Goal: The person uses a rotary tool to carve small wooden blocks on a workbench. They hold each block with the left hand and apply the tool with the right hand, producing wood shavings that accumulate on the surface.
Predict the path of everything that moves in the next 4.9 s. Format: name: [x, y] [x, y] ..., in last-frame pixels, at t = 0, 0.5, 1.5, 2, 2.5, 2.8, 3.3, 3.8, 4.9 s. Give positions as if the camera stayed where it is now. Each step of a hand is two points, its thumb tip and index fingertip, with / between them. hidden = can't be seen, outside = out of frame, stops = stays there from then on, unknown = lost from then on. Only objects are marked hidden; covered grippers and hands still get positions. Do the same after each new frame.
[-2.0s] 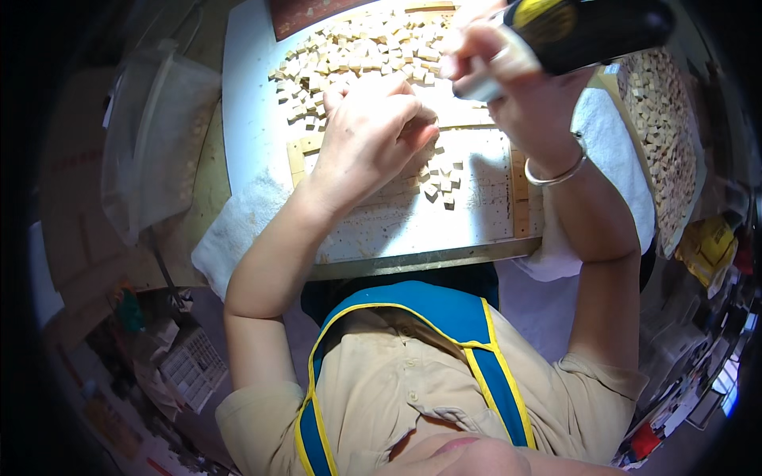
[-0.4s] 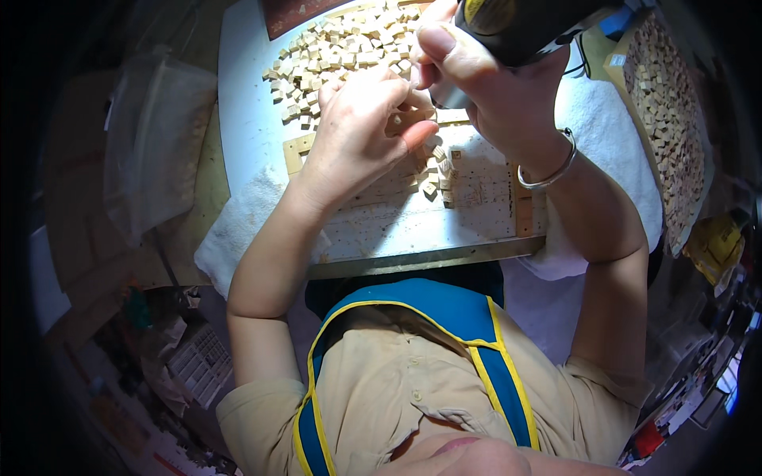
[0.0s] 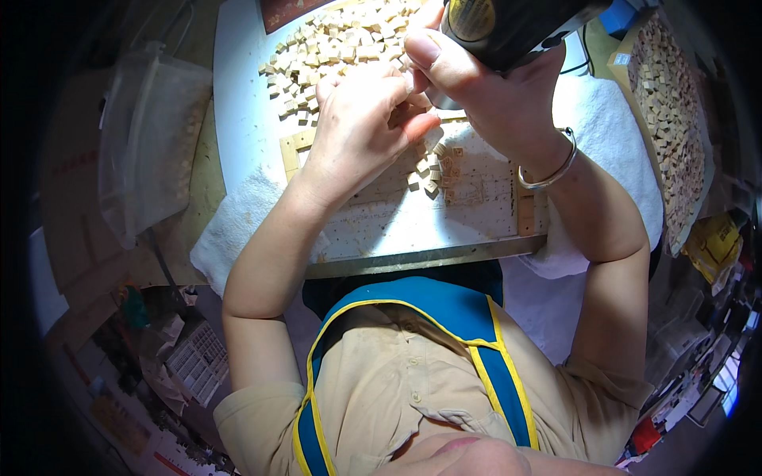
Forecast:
black and silver rotary tool: [491, 30] [487, 34] [468, 36] [561, 11] [525, 17] [524, 18] [521, 21] [521, 22] [500, 29]
small wooden block: hidden hidden hidden hidden [399, 85] [400, 86] [405, 84] [401, 86] [440, 109]
left hand: [432, 126]/[413, 110] [432, 129]/[415, 113] [431, 127]/[408, 114] [413, 137]/[401, 109] [401, 101]/[389, 86] [399, 101]/[386, 86] [401, 100]/[393, 89] [399, 100]/[391, 84] [438, 127]/[418, 117]
right hand: [415, 44]/[420, 37] [417, 102]/outside [402, 106]/[423, 6] outside [457, 31]/outside [455, 37]/outside [451, 50]/outside [451, 44]/outside [413, 65]/outside

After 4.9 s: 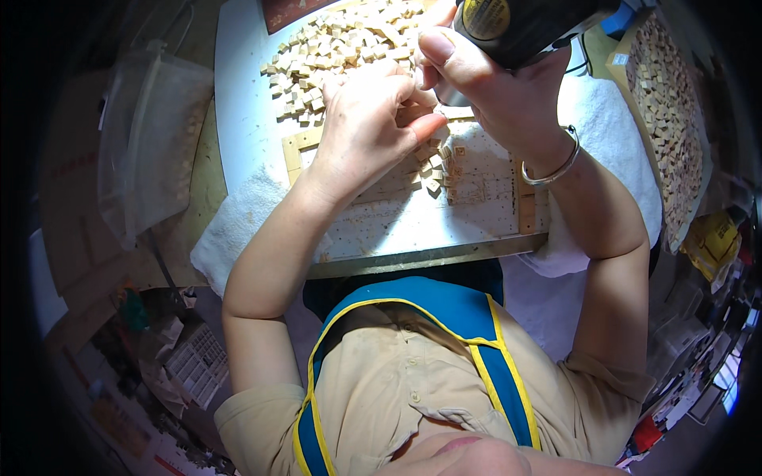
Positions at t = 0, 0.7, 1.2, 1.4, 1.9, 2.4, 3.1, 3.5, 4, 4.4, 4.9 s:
black and silver rotary tool: [500, 30] [490, 33] [474, 36] [468, 36] [553, 11] [540, 15] [541, 19] [521, 29] [543, 18] [509, 30] [495, 33]
small wooden block: hidden hidden hidden hidden hidden [372, 95] [432, 126] [440, 124] [441, 128] [436, 111] [436, 110]
left hand: [437, 127]/[418, 117] [439, 128]/[416, 112] [441, 121]/[413, 107] [435, 119]/[411, 109] [410, 152]/[408, 113] [370, 104]/[365, 92] [423, 135]/[415, 123] [435, 141]/[428, 125] [432, 134]/[428, 121] [432, 127]/[419, 112] [435, 128]/[417, 114]
right hand: [414, 65]/outside [421, 90]/outside [410, 101]/[430, 2] [406, 105]/[429, 3] [477, 11]/outside [467, 15]/outside [455, 22]/outside [431, 61]/outside [463, 25]/outside [437, 85]/outside [414, 96]/outside

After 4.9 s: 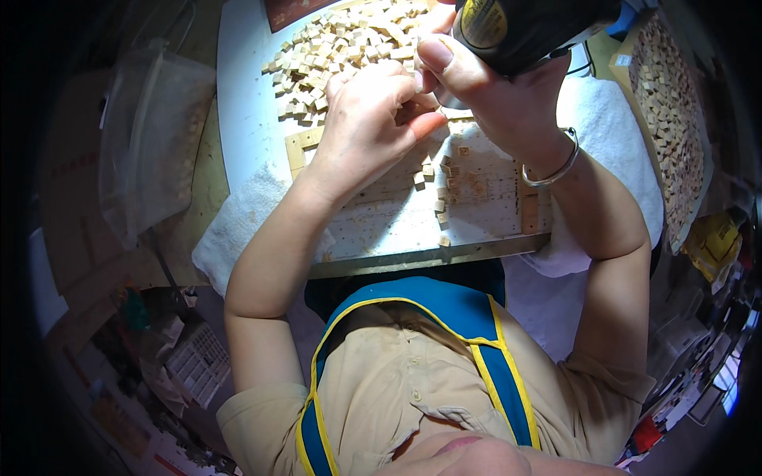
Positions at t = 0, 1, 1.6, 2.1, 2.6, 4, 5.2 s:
black and silver rotary tool: [500, 33] [473, 43] [529, 24] [512, 20] [500, 24] [514, 10] outside
bunch of small wooden blocks: [449, 180] [449, 180] [449, 180] [453, 182] [428, 178] [501, 151] [498, 152]
left hand: [438, 127]/[421, 113] [434, 118]/[420, 99] [441, 187]/[442, 148] [456, 202]/[486, 179] [425, 202]/[435, 147] [468, 198]/[485, 150] [351, 91]/[357, 86]
right hand: [418, 96]/outside [396, 103]/outside outside outside outside outside outside

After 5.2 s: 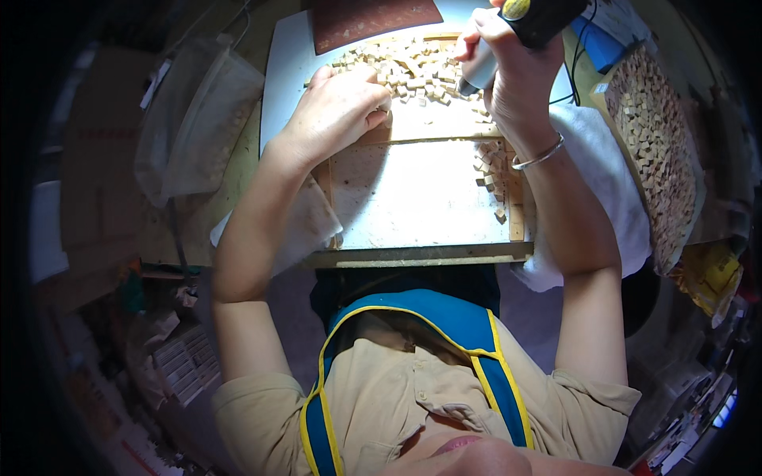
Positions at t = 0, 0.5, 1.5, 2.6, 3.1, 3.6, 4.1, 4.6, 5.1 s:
black and silver rotary tool: [524, 24] [514, 21] [504, 50] [505, 57] [500, 55] [497, 57] [495, 56] [490, 64] [503, 65]
small wooden block: hidden [388, 119] [430, 156] [444, 132] stops
left hand: [375, 111]/[380, 108] [383, 123]/[388, 109] [426, 167]/[428, 156] [443, 144]/[432, 133] stops
right hand: [482, 20]/[500, 18] [473, 24]/[498, 17] [440, 71]/[452, 37] [461, 66]/[466, 28] [455, 68]/[463, 28] [451, 70]/[462, 30] [447, 70]/[461, 29] [438, 81]/[452, 35] [451, 76]/[470, 27]

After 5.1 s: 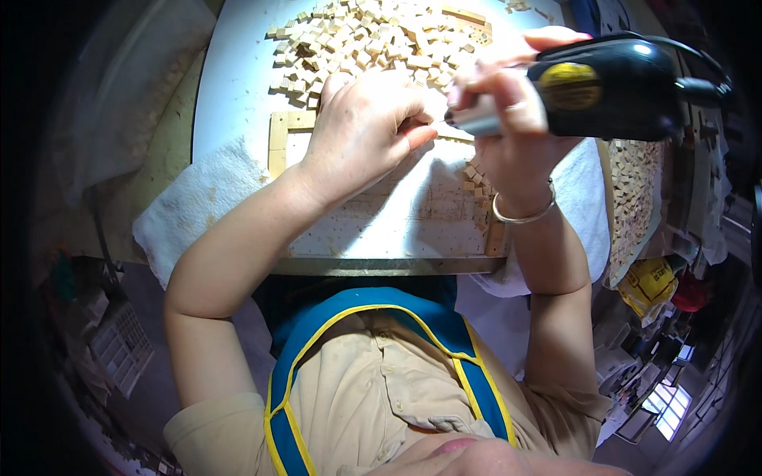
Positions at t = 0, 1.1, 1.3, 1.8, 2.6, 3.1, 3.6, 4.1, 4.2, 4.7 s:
black and silver rotary tool: [568, 95] [604, 70] [603, 71] [604, 73] [569, 84] [565, 83] [561, 82] [552, 74] [546, 73] [650, 94]
small wooden block: hidden [434, 96] [431, 98] [429, 98] [439, 122] [439, 121] [440, 120] [439, 120] [438, 120] [452, 171]
left hand: [429, 136]/[421, 126] [420, 104]/[424, 90] [421, 102]/[419, 100] [417, 108]/[424, 97] [436, 125]/[437, 80] [439, 122]/[439, 73] [434, 121]/[440, 75] [432, 125]/[433, 81] [431, 129]/[432, 83] [444, 148]/[455, 77]
right hand: [500, 80]/[539, 30] [566, 51]/[591, 21] [562, 53]/[590, 22] [559, 54]/[590, 23] [472, 90]/[523, 46] [477, 92]/[522, 43] [486, 71]/[520, 33] [462, 79]/[510, 39] [466, 70]/[503, 33] [623, 70]/[628, 43]

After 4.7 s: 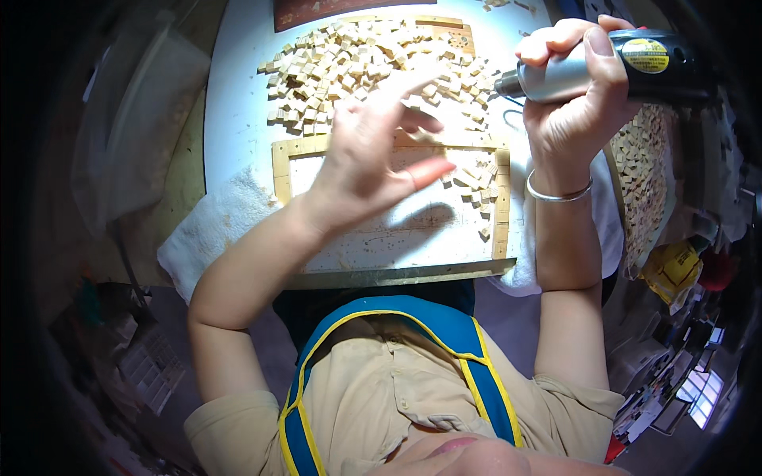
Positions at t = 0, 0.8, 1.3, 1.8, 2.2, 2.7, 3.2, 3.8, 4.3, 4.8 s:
black and silver rotary tool: [629, 69] [575, 62] [544, 79] [535, 81] [523, 82] [540, 71] [598, 53] [575, 50] [550, 69] [536, 77]
small wooden block: hidden [418, 111] [426, 135] [427, 136] [427, 136] [429, 135] hidden hidden hidden hidden
small wooden block: hidden hidden hidden hidden hidden hidden [418, 92] [421, 140] [429, 138] [429, 136]
left hand: [436, 158]/[434, 88] [409, 116]/[415, 107] [421, 144]/[429, 94] [425, 140]/[425, 89] [426, 142]/[424, 94] [425, 140]/[427, 89] [411, 107]/[419, 85] [416, 150]/[411, 136] [425, 147]/[418, 126] [426, 150]/[417, 136]
right hand: [594, 49]/[599, 20] [508, 56]/[553, 19] [448, 102]/[489, 44] [529, 88]/[478, 43] [491, 107]/[464, 48] [461, 77]/[490, 37] [570, 42]/[576, 8] [524, 45]/[551, 15] [462, 83]/[501, 34] [438, 111]/[481, 44]

